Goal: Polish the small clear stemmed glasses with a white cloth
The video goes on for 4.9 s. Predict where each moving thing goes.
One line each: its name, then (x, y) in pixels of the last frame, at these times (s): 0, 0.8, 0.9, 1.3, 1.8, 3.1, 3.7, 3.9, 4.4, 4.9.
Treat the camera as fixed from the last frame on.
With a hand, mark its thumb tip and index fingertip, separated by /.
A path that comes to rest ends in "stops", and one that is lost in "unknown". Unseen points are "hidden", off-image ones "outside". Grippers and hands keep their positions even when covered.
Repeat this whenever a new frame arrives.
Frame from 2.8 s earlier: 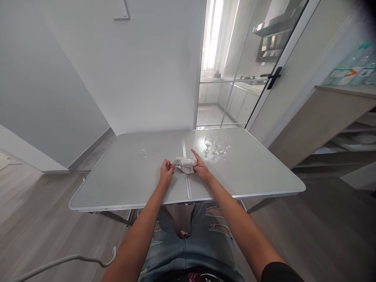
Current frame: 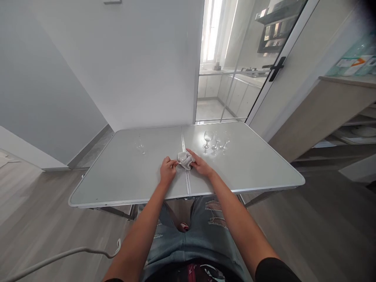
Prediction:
white cloth: (186, 161) (185, 156) (187, 156) (191, 158) (195, 155) (194, 158) (192, 156) (191, 157) (194, 157) (195, 158)
right hand: (190, 164)/(187, 149) (189, 156)/(185, 145) (191, 158)/(186, 147) (193, 159)/(190, 149) (196, 152)/(195, 151) (194, 154)/(196, 157) (193, 153)/(193, 157) (191, 152)/(193, 157) (199, 150)/(197, 151) (193, 158)/(196, 160)

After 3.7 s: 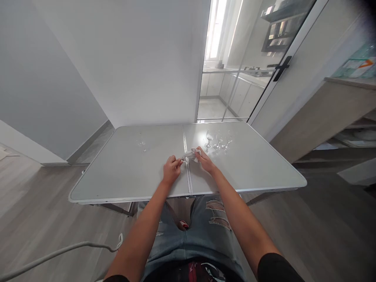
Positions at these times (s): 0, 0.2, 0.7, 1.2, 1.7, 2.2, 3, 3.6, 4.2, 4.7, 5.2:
white cloth: (194, 155) (194, 156) (197, 156) (198, 157) (198, 158) (188, 159) (185, 156) (188, 157) stops
left hand: (181, 161)/(182, 163) (180, 162)/(182, 164) (180, 162)/(183, 163) (182, 162)/(184, 164) (183, 163)/(185, 164) (178, 158)/(180, 159) (182, 161)/(182, 165) (184, 163)/(184, 169) (183, 163)/(184, 164) (183, 163)/(183, 169) (182, 162)/(179, 171)
right hand: (196, 152)/(196, 156) (194, 151)/(196, 156) (203, 149)/(199, 150) (196, 157)/(199, 159) (197, 154)/(200, 159) (198, 149)/(197, 149) (186, 157)/(186, 154) (189, 156)/(189, 155) (191, 154)/(193, 149) (188, 158)/(190, 152) (182, 158)/(186, 152)

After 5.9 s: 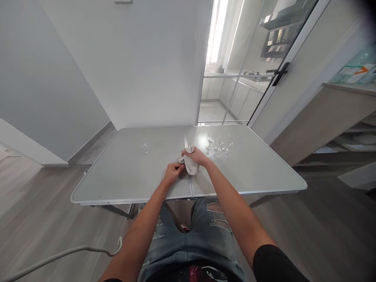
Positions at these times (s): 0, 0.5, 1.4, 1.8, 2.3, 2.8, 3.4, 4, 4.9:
white cloth: (190, 162) (184, 157) (186, 157) (185, 159) (189, 160) (198, 160) (199, 168) (186, 164) (187, 166)
left hand: (185, 165)/(182, 173) (181, 163)/(181, 169) (182, 163)/(182, 170) (180, 161)/(181, 167) (180, 161)/(182, 166) (179, 161)/(181, 166) (179, 161)/(182, 166) (179, 161)/(178, 169) (183, 163)/(183, 170)
right hand: (181, 151)/(183, 156) (197, 151)/(189, 151) (198, 148)/(190, 151) (189, 154)/(185, 155) (190, 159)/(189, 157) (201, 155)/(198, 154) (199, 162)/(196, 163) (188, 159)/(188, 156) (193, 161)/(189, 158)

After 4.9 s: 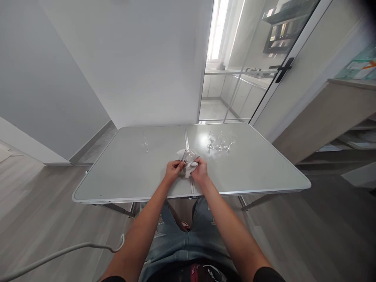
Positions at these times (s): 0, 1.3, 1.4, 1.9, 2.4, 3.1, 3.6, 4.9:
white cloth: (188, 164) (188, 162) (192, 160) (185, 152) (187, 159) (185, 162) (186, 157) (188, 157)
left hand: (185, 162)/(185, 169) (184, 161)/(184, 164) (184, 161)/(184, 166) (183, 160)/(182, 166) (181, 159)/(182, 164) (178, 158)/(178, 165) (182, 160)/(182, 161) (186, 162)/(184, 156)
right hand: (195, 160)/(191, 157) (195, 155)/(191, 149) (195, 156)/(195, 147) (183, 169)/(175, 161) (195, 153)/(191, 148) (190, 155)/(185, 155) (185, 159)/(187, 155) (188, 157)/(190, 153)

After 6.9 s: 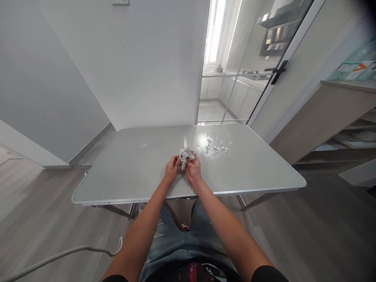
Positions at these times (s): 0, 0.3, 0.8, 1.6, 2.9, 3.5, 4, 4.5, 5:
small clear stemmed glass: (186, 158) (185, 159) (182, 163) (167, 157) (170, 158) (171, 158) (171, 157) (170, 158) (178, 159)
white cloth: (187, 157) (186, 158) (184, 166) (188, 161) (182, 162) (182, 162) (182, 161) (184, 166) (182, 170)
left hand: (180, 160)/(182, 158) (180, 159)/(182, 159) (177, 158)/(178, 156) (167, 157)/(164, 150) (176, 159)/(165, 152) (176, 160)/(166, 152) (177, 160)/(167, 152) (176, 158)/(166, 151) (183, 164)/(176, 152)
right hand: (188, 158)/(193, 151) (185, 158)/(189, 153) (185, 161)/(185, 161) (194, 154)/(190, 155) (183, 161)/(183, 161) (183, 161)/(183, 158) (184, 162)/(184, 154) (189, 165)/(185, 163) (181, 165)/(180, 166)

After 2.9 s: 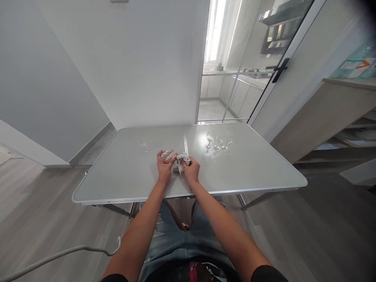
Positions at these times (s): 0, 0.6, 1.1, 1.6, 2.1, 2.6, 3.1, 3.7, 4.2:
small clear stemmed glass: (170, 157) (171, 157) (171, 157) (169, 157) (177, 158) (216, 147) (216, 145) (214, 145) (212, 147)
white cloth: (182, 161) (182, 161) (182, 161) (183, 166) (182, 169) (214, 160) (214, 159) (213, 158) (186, 166)
left hand: (175, 158)/(164, 151) (176, 159)/(165, 152) (177, 160)/(166, 152) (175, 158)/(165, 151) (183, 164)/(176, 152) (178, 157)/(178, 161) (178, 158)/(179, 161) (177, 157)/(178, 161) (168, 155)/(169, 159)
right hand: (183, 160)/(182, 160) (183, 160)/(183, 157) (184, 161)/(184, 154) (188, 164)/(185, 162) (180, 164)/(179, 166) (215, 151)/(215, 152) (214, 149)/(214, 149) (214, 150)/(215, 149) (191, 154)/(188, 156)

